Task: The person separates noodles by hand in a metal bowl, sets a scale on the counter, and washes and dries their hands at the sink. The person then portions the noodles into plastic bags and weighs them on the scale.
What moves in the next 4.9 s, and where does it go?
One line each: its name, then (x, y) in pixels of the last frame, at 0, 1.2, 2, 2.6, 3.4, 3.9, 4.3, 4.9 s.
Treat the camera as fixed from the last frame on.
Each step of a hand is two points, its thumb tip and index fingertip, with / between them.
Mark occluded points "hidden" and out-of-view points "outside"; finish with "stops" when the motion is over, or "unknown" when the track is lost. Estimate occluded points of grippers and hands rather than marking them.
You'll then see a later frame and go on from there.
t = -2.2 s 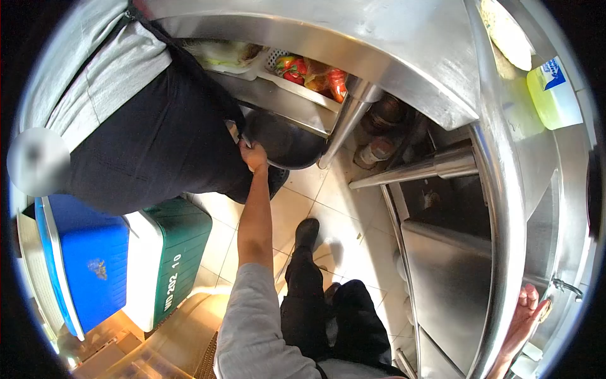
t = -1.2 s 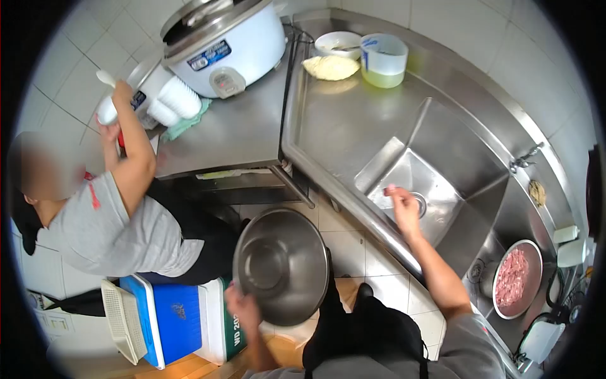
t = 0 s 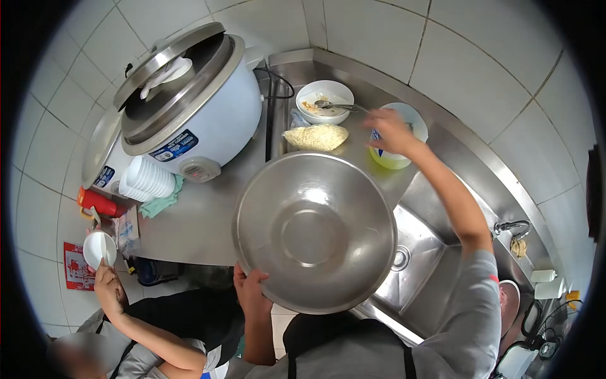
large steel mixing bowl: (314, 232) (328, 211) (340, 208) stops
bunch of yellow noodles: (316, 137) (354, 209) (315, 220) (313, 217) (317, 209) (317, 209) (317, 209) (301, 218)
clear plastic noodle bag: (312, 135) (341, 192) (299, 206) (297, 203) (307, 195) (307, 195) (307, 195) (296, 208)
plastic soap tub with sponge: (397, 137) (397, 137) (396, 132) (436, 182) (444, 189) (418, 271) (404, 293) (395, 299)
left hand: (265, 275)/(255, 259) (274, 232)/(264, 227) (310, 218)/(300, 203) (311, 212)/(301, 194) (433, 172)/(431, 169) (410, 259)/(408, 259) (395, 292)/(392, 290) (290, 205)/(286, 201)
right hand: (373, 144)/(363, 126) (373, 225)/(378, 208) (411, 141)/(408, 146) (458, 194)/(455, 196) (462, 206)/(457, 211) (434, 281)/(434, 284) (424, 281)/(427, 281) (302, 196)/(298, 184)

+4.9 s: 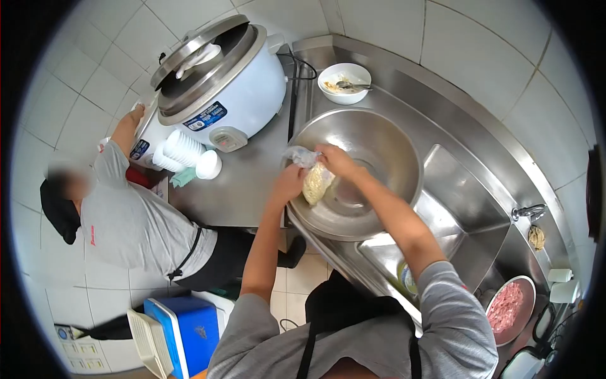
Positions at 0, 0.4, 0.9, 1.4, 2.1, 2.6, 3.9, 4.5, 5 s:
bunch of yellow noodles: (317, 183) (347, 177) (339, 179) (333, 201) (342, 175) (340, 177) (330, 170) (332, 158) (340, 183)
clear plastic noodle bag: (312, 172) (353, 162) (346, 170) (337, 193) (345, 175) (344, 177) (339, 178) (351, 176) (357, 175)
left hand: (305, 168)/(303, 165) (345, 151)/(347, 154) (325, 151)/(327, 158) (332, 178)/(333, 186) (349, 184)/(334, 189) (334, 189)/(319, 192) (323, 147)/(323, 146) (324, 121)/(329, 123) (350, 147)/(352, 151)
right hand: (318, 161)/(315, 151) (348, 124)/(343, 129) (361, 148)/(361, 154) (334, 190)/(336, 185) (354, 138)/(355, 147) (356, 138)/(361, 148) (335, 138)/(337, 140) (336, 128)/(334, 136) (358, 173)/(357, 178)

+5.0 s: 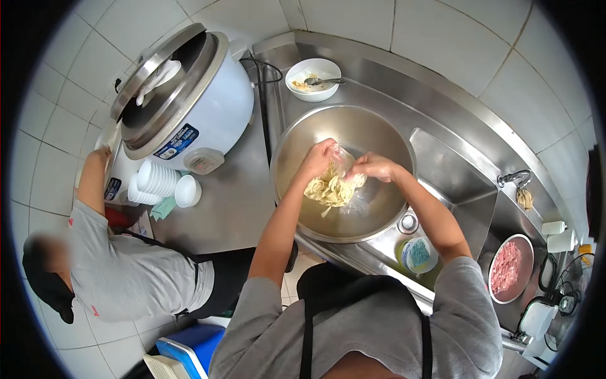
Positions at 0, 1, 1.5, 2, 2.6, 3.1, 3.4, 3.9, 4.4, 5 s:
bunch of yellow noodles: (333, 188) (336, 188) (336, 188) (335, 166) (347, 163) (351, 169) (348, 168) (334, 173) (346, 172) (341, 180)
clear plastic noodle bag: (344, 173) (331, 139) (370, 82) (398, 107) stops
left hand: (335, 148)/(337, 152) (309, 154)/(308, 145) (324, 180)/(318, 160) (317, 174)/(318, 153) (338, 165)/(331, 152) (348, 177)/(337, 151) (334, 162)/(332, 150) (330, 169)/(325, 160) (335, 173)/(334, 158) (332, 166)/(327, 157)
right hand: (350, 174)/(349, 179) (345, 114)/(341, 114) (381, 84)/(383, 75) (358, 166)/(352, 145) (356, 149)/(358, 138) (355, 169)/(346, 144) (347, 174)/(347, 146) (339, 170)/(344, 148) (367, 171)/(361, 146) (351, 165)/(349, 147)

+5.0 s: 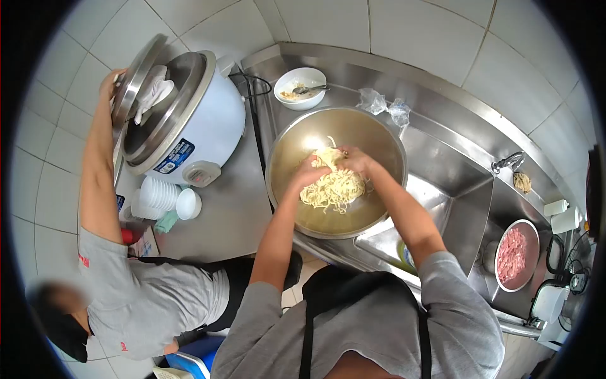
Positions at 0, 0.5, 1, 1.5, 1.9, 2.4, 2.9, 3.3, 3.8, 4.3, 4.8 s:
left hand: (324, 169)/(318, 162) (322, 149)/(322, 141) (320, 160)/(312, 149) (313, 154)/(305, 138) (314, 160)/(308, 142) (302, 168)/(295, 156) (303, 174)/(299, 154) (359, 200)/(357, 173) (332, 156)/(330, 144) (331, 162)/(328, 154) (323, 159)/(324, 149)
right hand: (341, 166)/(339, 149) (330, 151)/(326, 142) (326, 161)/(324, 152) (322, 157)/(318, 141) (324, 160)/(320, 149) (343, 165)/(338, 147) (346, 149)/(341, 134) (363, 187)/(356, 175) (341, 154)/(342, 153) (341, 157)/(344, 154) (333, 160)/(333, 147)

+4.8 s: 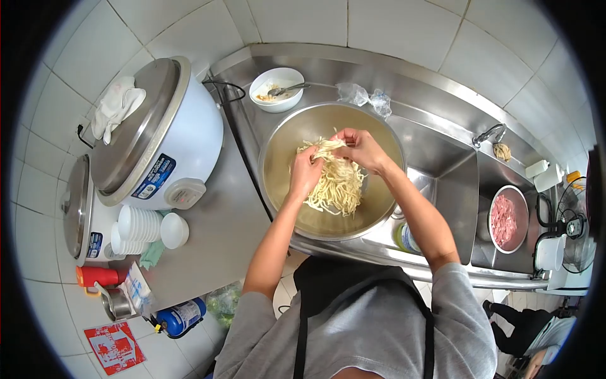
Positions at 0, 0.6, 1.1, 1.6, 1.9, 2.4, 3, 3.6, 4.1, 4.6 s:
bunch of yellow noodles: (332, 178) (333, 175) (332, 163) (334, 166) (334, 166) (336, 170) (329, 168) (332, 160) (337, 172) (336, 172)
left hand: (322, 156)/(321, 146) (322, 164)/(311, 144) (317, 159)/(302, 137) (338, 151)/(334, 137) (334, 152)/(332, 133) (329, 152)/(323, 131) (320, 128)/(317, 116) (322, 151)/(315, 137) (335, 146)/(334, 137) (333, 166)/(327, 154)
right hand: (336, 155)/(332, 142) (347, 159)/(347, 148) (345, 150)/(343, 131) (356, 149)/(348, 139) (352, 151)/(346, 135) (349, 155)/(345, 135) (336, 176)/(337, 153) (338, 146)/(335, 118) (337, 125)/(324, 107) (354, 175)/(348, 154)

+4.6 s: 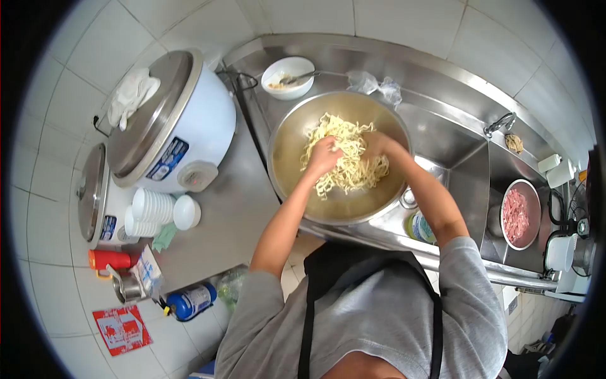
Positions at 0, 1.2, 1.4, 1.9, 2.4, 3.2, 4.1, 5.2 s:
bunch of yellow noodles: (345, 156) (343, 155) (340, 155) (338, 153) (335, 109) (341, 155) (353, 168) hidden
left hand: (342, 150)/(336, 138) (332, 149)/(334, 141) (316, 136)/(318, 129) (332, 139)/(323, 121) (296, 102)/(294, 85) (322, 130)/(324, 114) (314, 164)/(314, 156) unknown
right hand: (363, 160)/(358, 139) (354, 143)/(344, 133) (349, 155)/(348, 144) (343, 139)/(338, 127) (362, 94)/(350, 75) (341, 131)/(329, 122) (372, 137)/(370, 131) unknown

